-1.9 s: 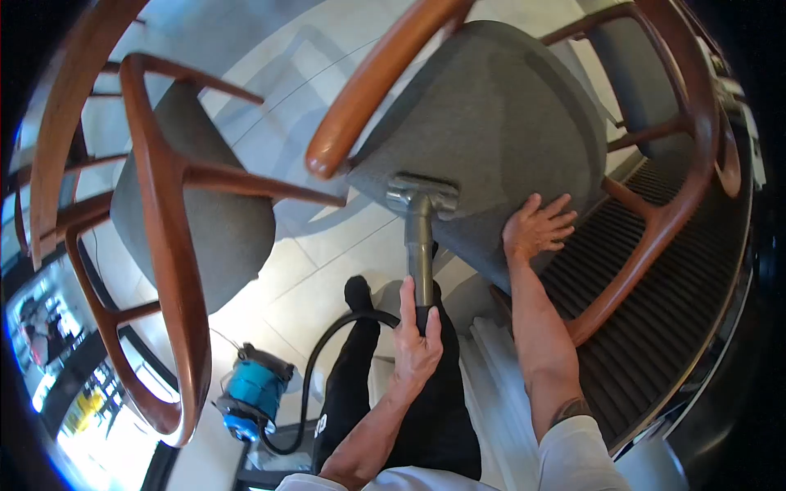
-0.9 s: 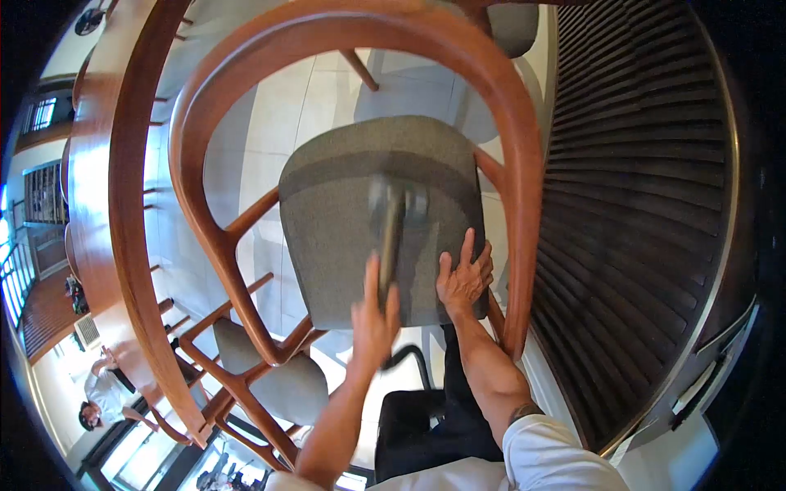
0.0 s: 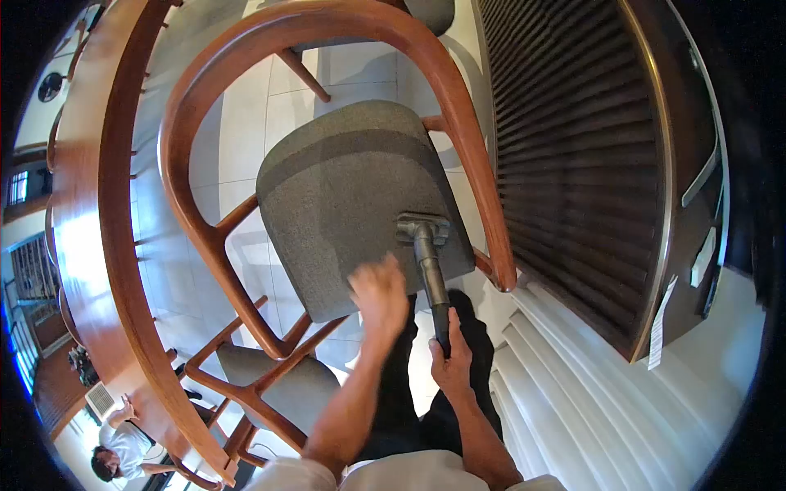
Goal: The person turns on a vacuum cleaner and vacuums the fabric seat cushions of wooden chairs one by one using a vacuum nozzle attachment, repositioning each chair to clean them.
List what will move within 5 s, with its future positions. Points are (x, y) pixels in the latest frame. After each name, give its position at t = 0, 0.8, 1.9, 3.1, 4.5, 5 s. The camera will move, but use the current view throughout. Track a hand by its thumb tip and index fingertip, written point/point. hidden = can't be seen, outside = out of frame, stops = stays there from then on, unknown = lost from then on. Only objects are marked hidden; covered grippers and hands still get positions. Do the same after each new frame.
vacuum nozzle with handle and black hose: (431, 273) (446, 234) (412, 314) (454, 324) (435, 347) (419, 364)
wooden armchair with gray cushion: (359, 206) (359, 206) (359, 206) (353, 234) (387, 250) (387, 250)
left hand: (393, 266)/(382, 247) (375, 196)/(362, 168) unknown
right hand: (430, 340)/(452, 309) (444, 280)/(468, 253) (417, 357)/(431, 340) (446, 363)/(458, 345) (433, 385)/(436, 368) (421, 396)/(422, 380)

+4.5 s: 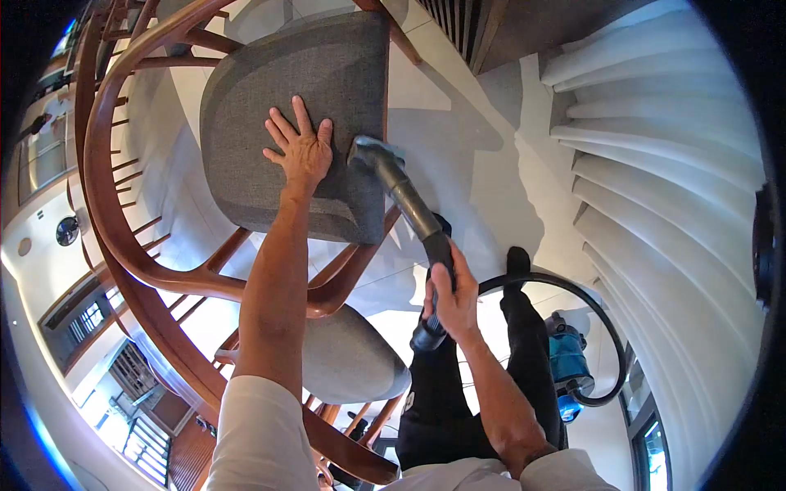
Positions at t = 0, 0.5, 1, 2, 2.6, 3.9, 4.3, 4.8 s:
vacuum nozzle with handle and black hose: (415, 211) (419, 253) (422, 79) (275, 86) (315, 6) (305, 71) stops
wooden armchair with gray cushion: (301, 129) (301, 129) (301, 129) (255, 142) (261, 165) (276, 176) stops
right hand: (437, 275)/(442, 247) (440, 304)/(442, 279) (446, 134)/(450, 112) (329, 192)/(354, 93) (378, 34)/(420, 11) (343, 66)/(345, 72) (339, 63)/(342, 67) (345, 63)/(349, 60)

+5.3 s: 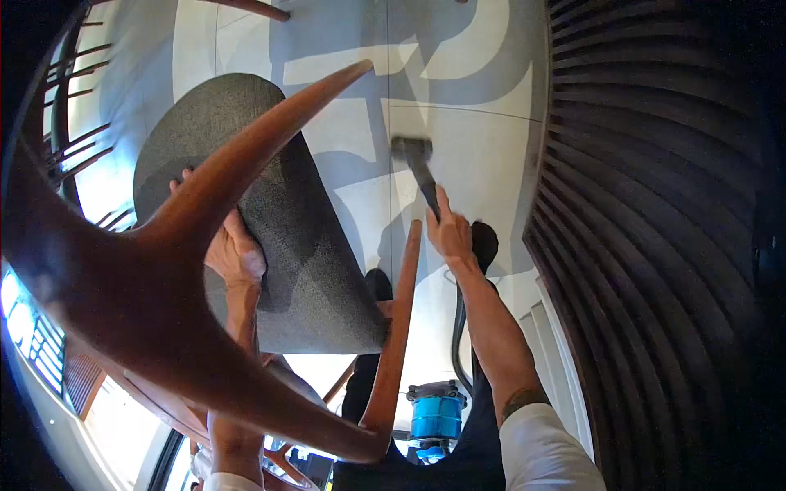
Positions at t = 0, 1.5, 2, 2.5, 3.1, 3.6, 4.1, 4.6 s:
vacuum nozzle with handle and black hose: (425, 182) (376, 214) (446, 251) (451, 119) (357, 258) (413, 381) (541, 385) (511, 373)
wooden armchair with gray cushion: (264, 227) (264, 227) (264, 227) (264, 227) (264, 227) (218, 244) (230, 236) (228, 207)
left hand: (228, 202)/(208, 183) (220, 201)/(184, 173) (217, 202)/(185, 175) (220, 198)/(205, 182) (221, 200)/(183, 175) (105, 386)/(113, 249) (263, 447)/(216, 382) (275, 443)/(254, 399)
right hand: (427, 209)/(440, 182) (370, 262)/(386, 241) (436, 285)/(453, 268) (446, 154)/(462, 133) (425, 373)/(434, 316) (446, 444)/(464, 396) (551, 485)/(596, 412) (554, 478)/(586, 398)

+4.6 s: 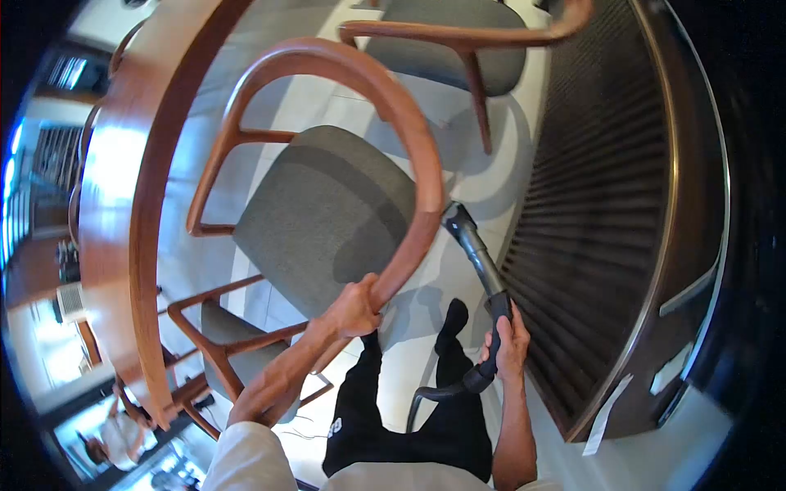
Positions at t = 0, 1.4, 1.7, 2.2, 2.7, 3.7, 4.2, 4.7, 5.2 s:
vacuum nozzle with handle and black hose: (485, 268) (432, 215) (417, 173) (387, 147) (378, 143) (386, 159) (334, 173) (349, 165) (457, 267)
left hand: (376, 313)/(379, 286) (401, 267)/(395, 243) (372, 239)/(370, 227) (338, 162)/(319, 147) (340, 162)/(319, 149) (322, 166)/(310, 153) (304, 227)/(288, 210) stops
right hand: (504, 316)/(510, 297) (452, 239)/(453, 228) (442, 183)/(439, 177) (419, 146)/(415, 148) (403, 124)/(399, 131) (401, 164)/(402, 153) (346, 179)/(346, 159) (351, 179)/(353, 156) (445, 310)/(462, 297)

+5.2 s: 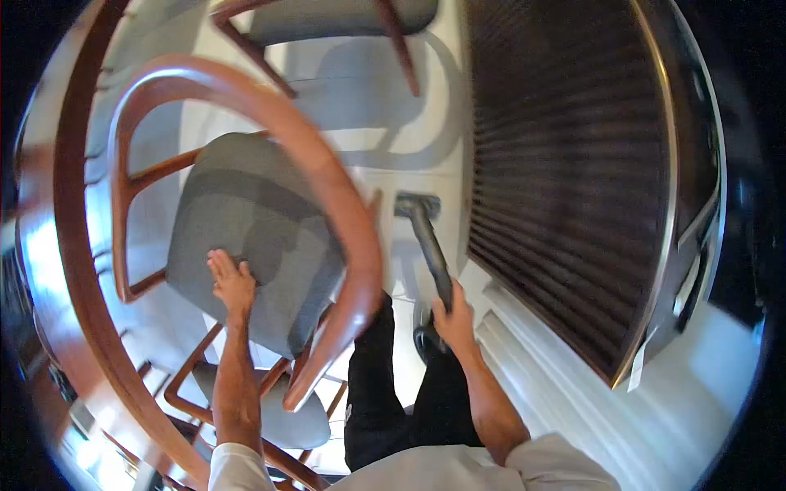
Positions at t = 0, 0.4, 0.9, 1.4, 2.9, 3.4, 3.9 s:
vacuum nozzle with handle and black hose: (431, 249) (413, 256) (449, 279) (408, 190) stops
wooden armchair with gray cushion: (255, 239) (255, 239) (255, 239) (255, 239) (192, 296) (190, 283) (194, 271)
left hand: (242, 265)/(218, 250) (230, 265)/(210, 250) (213, 265)/(199, 250) (224, 276)/(215, 270) (235, 398)/(235, 393) (203, 385)/(201, 379) (147, 361)/(138, 349)
right hand: (434, 299)/(445, 276) (432, 294)/(438, 281) (446, 312)/(456, 304) (445, 312)/(456, 285) (225, 285)/(233, 261) (254, 347)/(263, 335) (272, 332)/(277, 324)

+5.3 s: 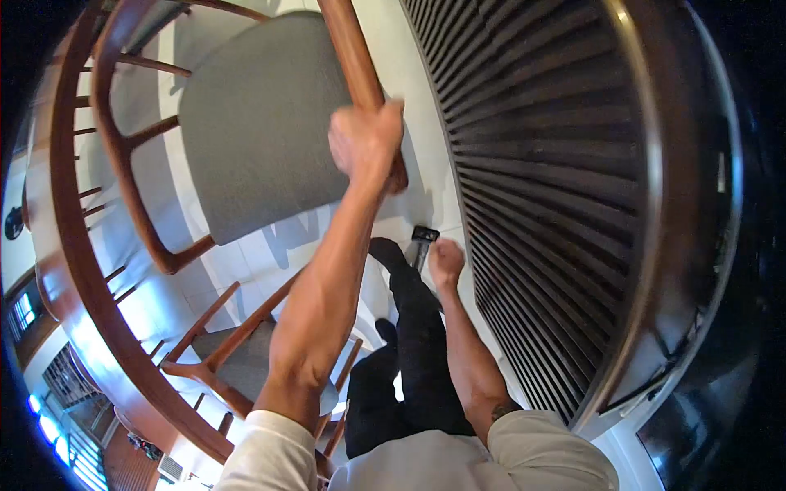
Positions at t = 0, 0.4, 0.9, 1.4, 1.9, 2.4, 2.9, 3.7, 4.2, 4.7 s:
vacuum nozzle with handle and black hose: (419, 258) (419, 258) (429, 267) (347, 250) (284, 247) (270, 202) (271, 186) (209, 121) (210, 121) (214, 148)
wooden armchair with gray cushion: (270, 123) (297, 123) (297, 123) (297, 123) (290, 130) (305, 156) (276, 150) (157, 139) (267, 155) (267, 155)
left hand: (396, 108)/(373, 128) (297, 155)/(283, 145) (400, 299)/(392, 280) (392, 308)/(374, 302) (337, 289)/(283, 272) (329, 254)/(275, 234) (343, 239)/(289, 215) (240, 143)/(206, 141) (243, 149)/(204, 147) (246, 166)/(209, 168)
right hand: (430, 242)/(435, 242) (413, 264)/(433, 260) (417, 277)/(422, 276) (377, 221)/(410, 181) (423, 151)/(435, 107) (465, 230)/(492, 177) (277, 197)/(279, 163) (110, 64)/(135, 28) (273, 94)/(272, 69) (274, 94)/(269, 70)

